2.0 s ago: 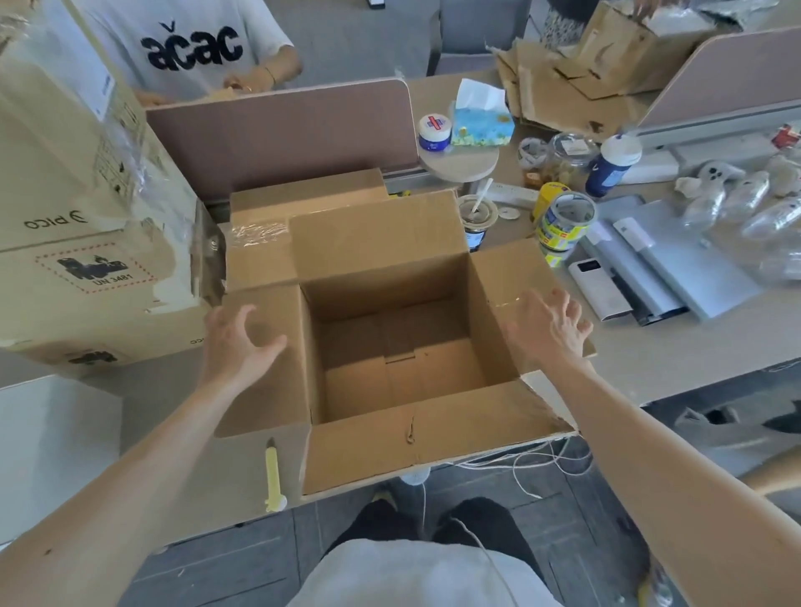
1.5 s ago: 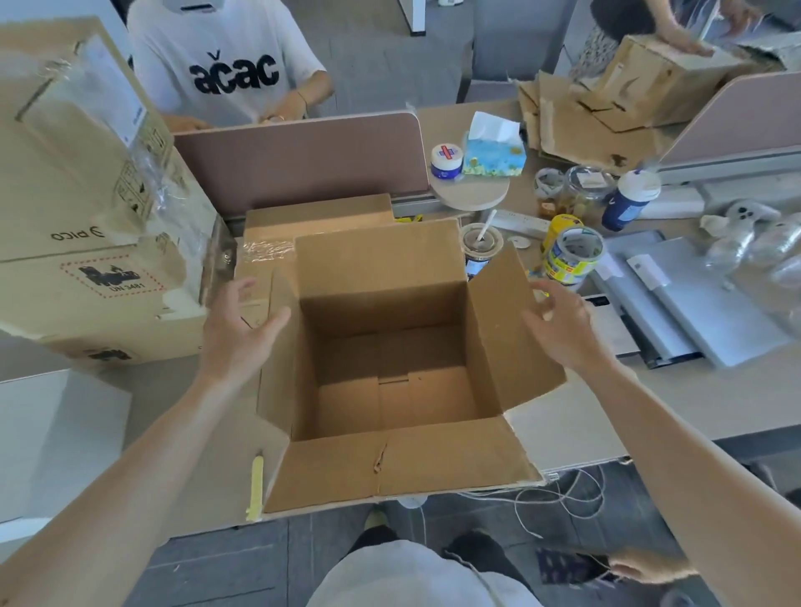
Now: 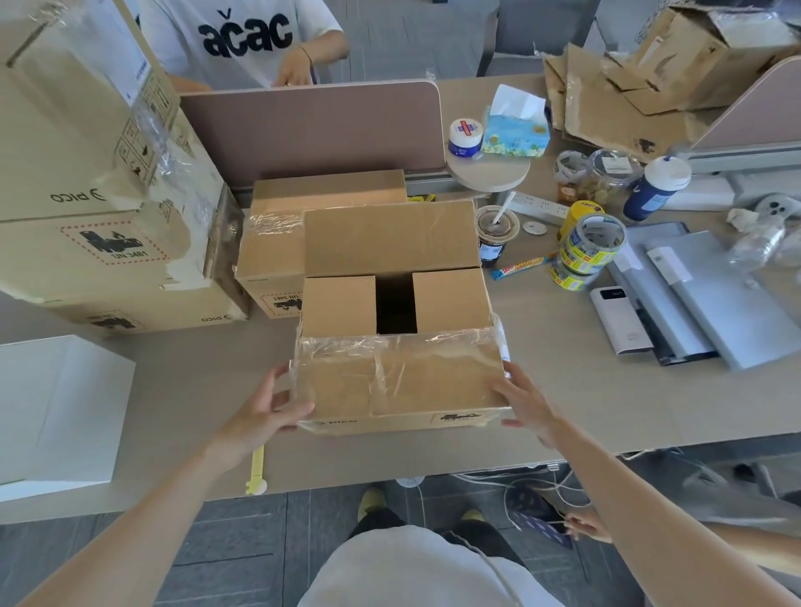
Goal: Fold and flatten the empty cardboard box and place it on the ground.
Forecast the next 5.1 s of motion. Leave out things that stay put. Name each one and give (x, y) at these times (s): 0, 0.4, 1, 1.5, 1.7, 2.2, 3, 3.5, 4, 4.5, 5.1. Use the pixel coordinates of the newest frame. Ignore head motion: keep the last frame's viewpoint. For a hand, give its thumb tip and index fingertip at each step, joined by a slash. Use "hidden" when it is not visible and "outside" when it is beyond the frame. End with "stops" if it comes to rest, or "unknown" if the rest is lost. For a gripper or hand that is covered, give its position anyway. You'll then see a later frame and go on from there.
empty brown PICO cardboard box: (398, 344) (401, 342) (424, 341) (458, 369) (469, 395) (447, 387) (420, 375) stops
yellow utility knife: (258, 467) (258, 467) (258, 467) (258, 467) (258, 467) (258, 467) (258, 467) (258, 467) (254, 461) (271, 381) (351, 342)
left hand: (317, 409)/(304, 366) (317, 415)/(302, 361) (340, 413)/(299, 336) (343, 393)/(323, 342) (387, 475)/(343, 354) (355, 346)/(337, 344) (339, 341)/(336, 340) (278, 400)/(273, 405) (259, 460)/(246, 476) (275, 378)/(273, 375) (343, 339)/(344, 340)
right hand: (481, 376)/(485, 362) (499, 425)/(498, 370) (532, 359)/(530, 343) (571, 427)/(568, 341) (566, 407)/(568, 345) (515, 320)/(519, 319) (478, 329)/(494, 337) (397, 356)/(393, 346) (358, 377)/(356, 374) (358, 363)/(355, 369) (352, 326)/(342, 336)

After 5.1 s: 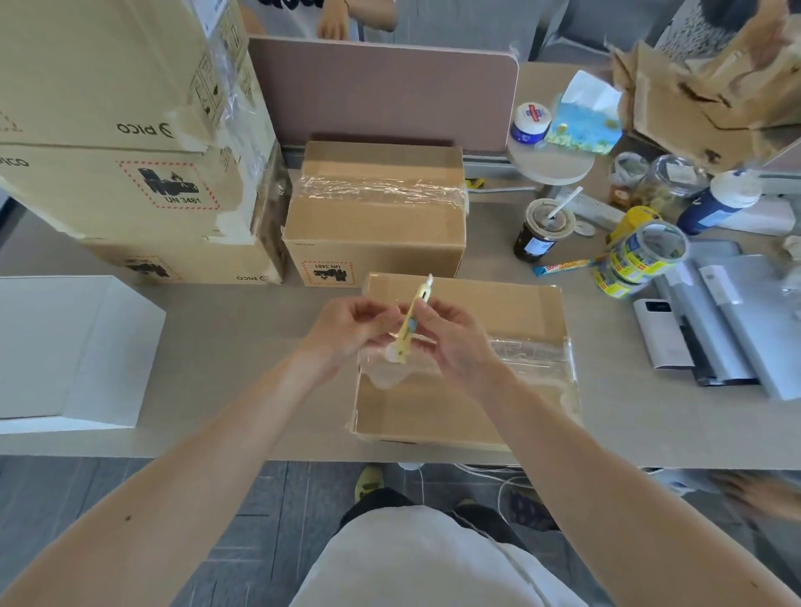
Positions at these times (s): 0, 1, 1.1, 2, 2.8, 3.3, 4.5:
yellow utility knife: (411, 320) (382, 340) (381, 340) (413, 347) (481, 354) (543, 359) (630, 371)
left hand: (401, 316)/(399, 317) (383, 370)/(381, 314) (384, 370)/(379, 313) (385, 373)/(382, 314) (448, 382)/(443, 300) (472, 370)/(460, 307) (515, 386)/(510, 300)
right hand: (413, 304)/(400, 312) (389, 338)/(398, 350) (387, 340)/(398, 352) (423, 339)/(433, 351) (470, 359)/(495, 357) (553, 357)/(546, 356) (635, 367)/(641, 375)

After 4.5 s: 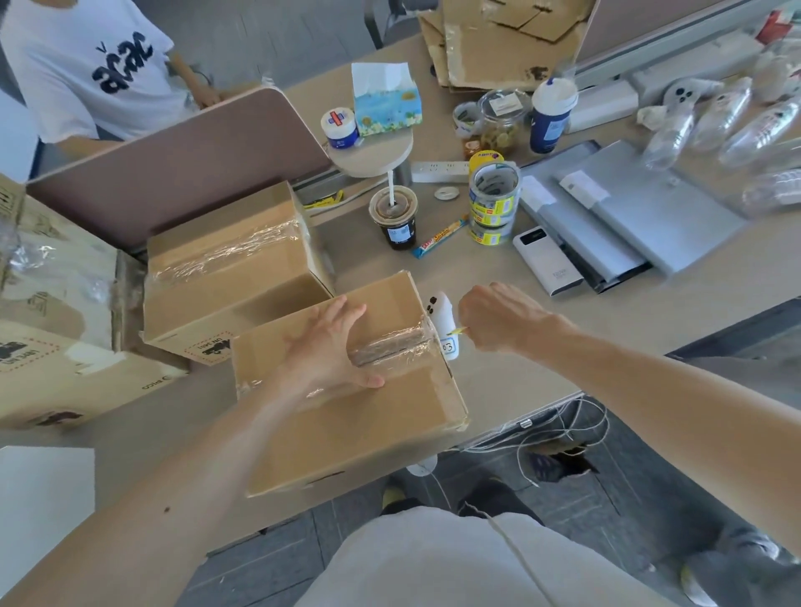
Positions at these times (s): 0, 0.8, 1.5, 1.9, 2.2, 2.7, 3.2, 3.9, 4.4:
empty brown PICO cardboard box: (348, 382) (352, 382) (353, 381) (351, 384) (349, 385) (348, 385) (350, 386) (346, 385) (310, 395)
yellow utility knife: (461, 330) (443, 325) (451, 346) (455, 354) (456, 358) (455, 373) (461, 364) (468, 340) (316, 353)
left hand: (384, 386)/(362, 305) (384, 351)/(385, 288) (382, 357)/(385, 287) (385, 363)/(387, 291) (386, 363)/(387, 292) (384, 363)/(387, 291) (375, 366)/(387, 287) (370, 358)/(382, 291) (311, 364)/(325, 360)
right hand: (480, 319)/(482, 326) (449, 325)/(452, 348) (466, 350)/(462, 365) (471, 360)/(477, 374) (470, 365)/(472, 377) (468, 380)/(472, 394) (474, 368)/(479, 388) (475, 349)/(469, 364) (313, 342)/(318, 367)

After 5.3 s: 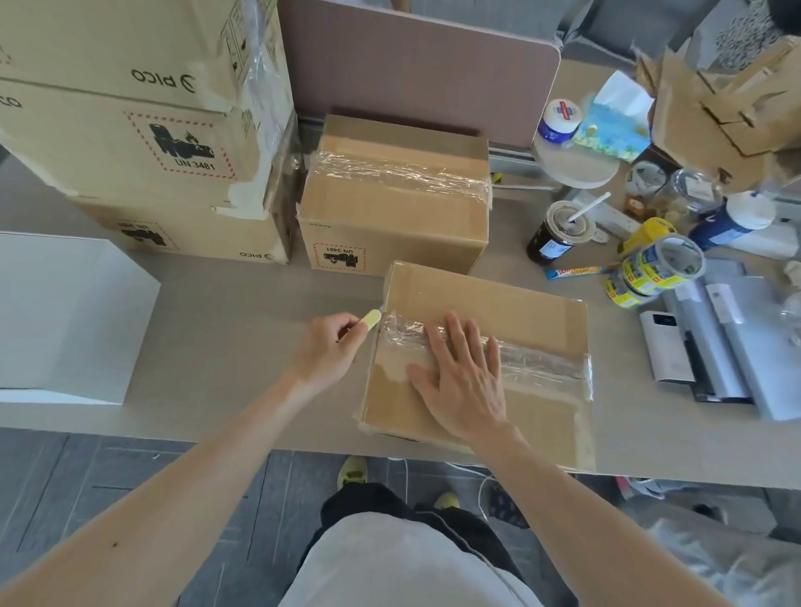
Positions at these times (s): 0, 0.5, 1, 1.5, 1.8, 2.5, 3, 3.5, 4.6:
yellow utility knife: (367, 323) (365, 324) (364, 328) (366, 330) (369, 343) (371, 385) (365, 353) (360, 368) (306, 413)
left hand: (364, 322)/(362, 344) (363, 325)/(362, 346) (363, 328)/(357, 352) (364, 330)/(341, 353) (365, 345)/(341, 369) (367, 387)/(346, 418) (356, 354)/(343, 381) (353, 367)/(337, 398) (305, 373)/(295, 390)
right hand: (415, 361)/(430, 319) (415, 360)/(431, 320) (416, 360)/(431, 319) (418, 351)/(431, 316) (418, 350)/(432, 313) (419, 351)/(432, 312) (419, 351)/(431, 313) (419, 351)/(431, 314) (444, 355)/(446, 334)

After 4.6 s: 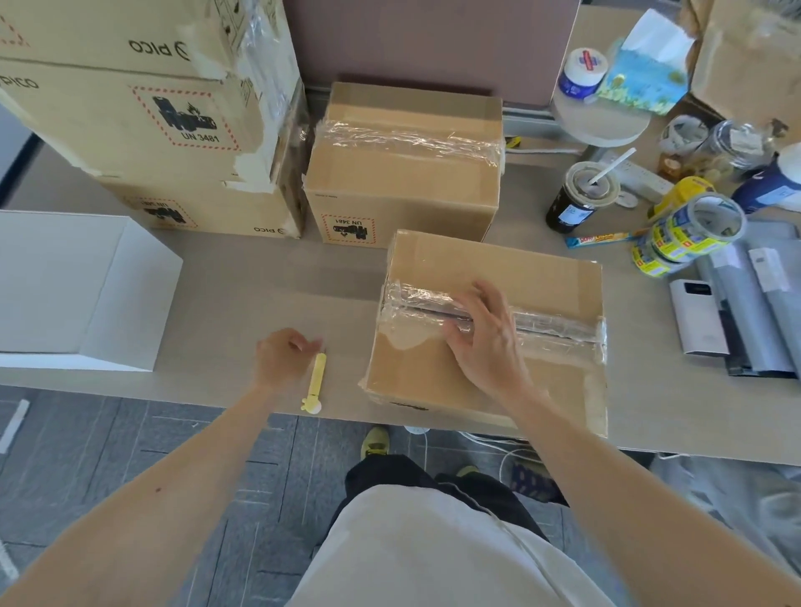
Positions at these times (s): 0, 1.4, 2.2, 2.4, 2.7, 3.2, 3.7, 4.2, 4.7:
empty brown PICO cardboard box: (491, 330) (493, 316) (486, 349) (490, 338) (489, 326) (491, 332) (501, 331) (510, 324) (497, 326)
left hand: (317, 341)/(307, 357) (467, 293)/(480, 221) (475, 254)/(483, 233) (490, 213)/(472, 208) (457, 169)/(456, 130) (481, 239)/(477, 206) (495, 292)/(472, 299) (416, 233)/(417, 217) (413, 228)/(389, 233)
right hand: (448, 322)/(452, 301) (560, 323)/(576, 355) (524, 376)/(565, 337) (526, 375)/(565, 339) (523, 373)/(563, 339) (509, 375)/(564, 329) (548, 363)/(583, 318) (701, 346)/(686, 383) (629, 364)/(602, 394)

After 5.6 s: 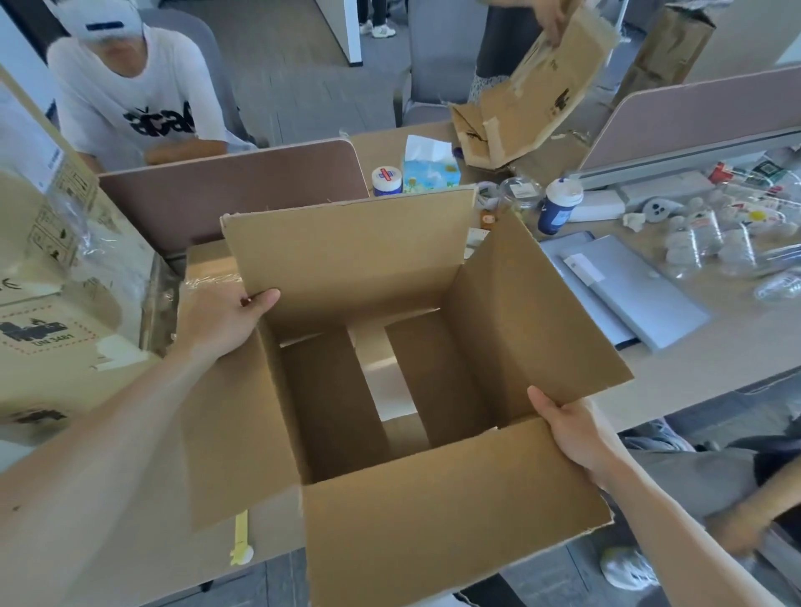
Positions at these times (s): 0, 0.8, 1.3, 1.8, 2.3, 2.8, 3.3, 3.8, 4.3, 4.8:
empty brown PICO cardboard box: (398, 375) (399, 359) (396, 351) (401, 340) (404, 348) (403, 355) (406, 362) (455, 346) (461, 343) (437, 340)
left hand: (278, 284)/(247, 326) (290, 258)/(252, 293) (264, 250)/(239, 275) (324, 272)/(281, 305) (263, 279)/(248, 298) (306, 238)/(295, 198) (500, 509)/(517, 386) (465, 325)/(461, 334) (486, 257)/(456, 297) (383, 298)/(411, 265)
right hand: (532, 379)/(536, 382) (532, 352)/(532, 360) (538, 355)/(540, 373) (515, 335)/(516, 356) (553, 330)/(544, 346) (549, 318)/(541, 345) (543, 286)/(545, 288) (589, 295)/(580, 291) (582, 295)/(576, 281) (579, 291)/(572, 286)

